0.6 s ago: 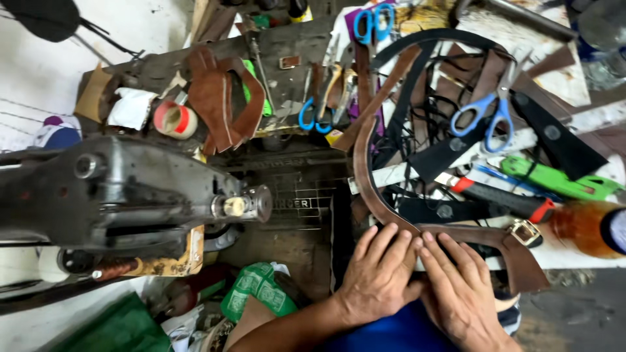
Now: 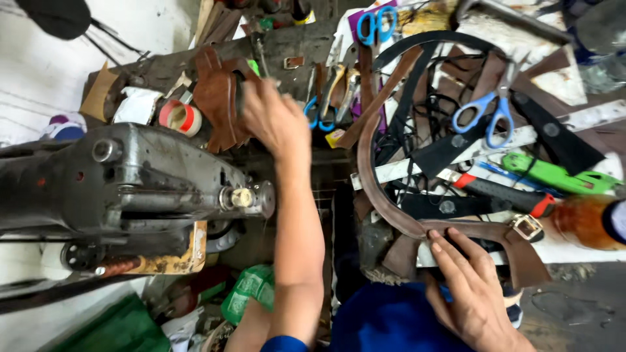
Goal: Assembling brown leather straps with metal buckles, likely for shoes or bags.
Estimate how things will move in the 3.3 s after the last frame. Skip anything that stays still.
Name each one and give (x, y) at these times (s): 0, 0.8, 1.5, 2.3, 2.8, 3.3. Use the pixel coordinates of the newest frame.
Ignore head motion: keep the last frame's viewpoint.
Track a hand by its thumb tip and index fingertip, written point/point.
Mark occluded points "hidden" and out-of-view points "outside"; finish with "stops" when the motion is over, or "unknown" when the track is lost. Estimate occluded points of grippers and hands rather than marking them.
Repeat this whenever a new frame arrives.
curved brown leather strap piece: (248, 90) (533, 277) outside outside hidden hidden
left hand: (286, 100)/(272, 83) (508, 327)/(493, 312) outside (466, 349)/(483, 334) (437, 281)/(435, 280) (395, 265)/(393, 261)
right hand: (429, 274)/(437, 244) outside/(525, 287) outside outside unknown

